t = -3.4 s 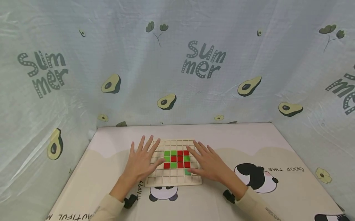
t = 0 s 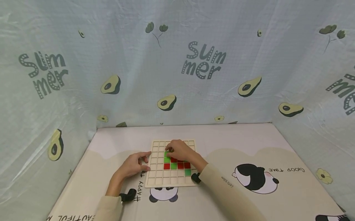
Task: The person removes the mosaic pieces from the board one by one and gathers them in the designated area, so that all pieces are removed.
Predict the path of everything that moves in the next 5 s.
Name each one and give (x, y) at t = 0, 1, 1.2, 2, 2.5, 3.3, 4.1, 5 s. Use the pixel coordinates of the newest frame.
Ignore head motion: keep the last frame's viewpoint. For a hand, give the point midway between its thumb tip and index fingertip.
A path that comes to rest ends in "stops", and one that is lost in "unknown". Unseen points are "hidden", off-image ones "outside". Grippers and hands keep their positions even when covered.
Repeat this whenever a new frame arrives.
green square mosaic tile: (166, 154) (166, 154) (166, 155) (166, 154) (166, 155) (168, 154) (181, 148) (200, 143)
right hand: (163, 153) (164, 153) (164, 153) (164, 152) (164, 152) (165, 151) (178, 145) (197, 141)

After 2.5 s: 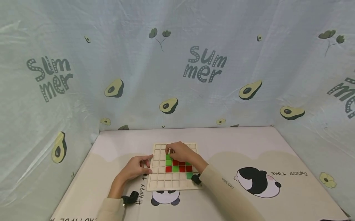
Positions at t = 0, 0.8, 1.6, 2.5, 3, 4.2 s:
green square mosaic tile: (168, 157) (170, 156) (182, 150) (201, 145) (207, 145) (209, 146)
right hand: (165, 155) (166, 153) (180, 148) (199, 143) (204, 143) (207, 143)

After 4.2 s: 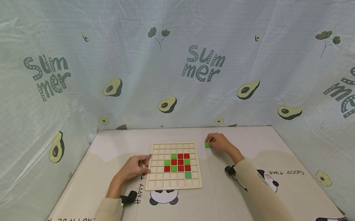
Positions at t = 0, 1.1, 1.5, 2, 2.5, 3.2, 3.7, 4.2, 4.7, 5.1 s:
right hand: (205, 143) (204, 143) (205, 145) (205, 145) (203, 143) (188, 144) (175, 149) (168, 154) (164, 159) (162, 161)

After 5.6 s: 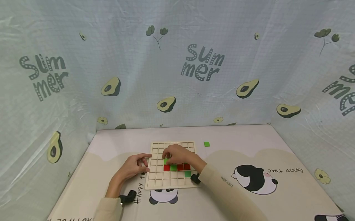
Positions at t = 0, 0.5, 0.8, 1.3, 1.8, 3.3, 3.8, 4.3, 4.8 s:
green square mosaic tile: (166, 161) (166, 161) (166, 162) (166, 162) (168, 160) (190, 149) (198, 147) (206, 145) (213, 143)
right hand: (162, 162) (162, 162) (164, 161) (164, 160) (164, 158) (186, 147) (195, 145) (204, 142) (212, 141)

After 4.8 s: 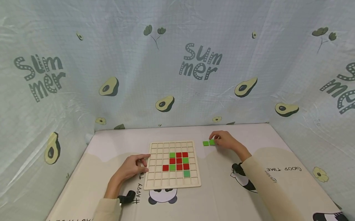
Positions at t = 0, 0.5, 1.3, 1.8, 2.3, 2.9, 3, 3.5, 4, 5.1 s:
right hand: (210, 140) (213, 141) (212, 142) (212, 142) (212, 143) (212, 143) (212, 143) (212, 143) (204, 141) (172, 151)

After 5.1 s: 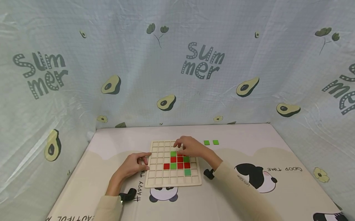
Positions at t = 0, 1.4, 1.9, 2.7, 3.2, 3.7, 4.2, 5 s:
red square mosaic tile: (166, 166) (166, 166) (166, 166) (165, 167) (165, 167) (166, 167) (167, 165) (186, 153)
right hand: (173, 150) (164, 165) (164, 166) (163, 168) (162, 168) (162, 164) (163, 163) (183, 151)

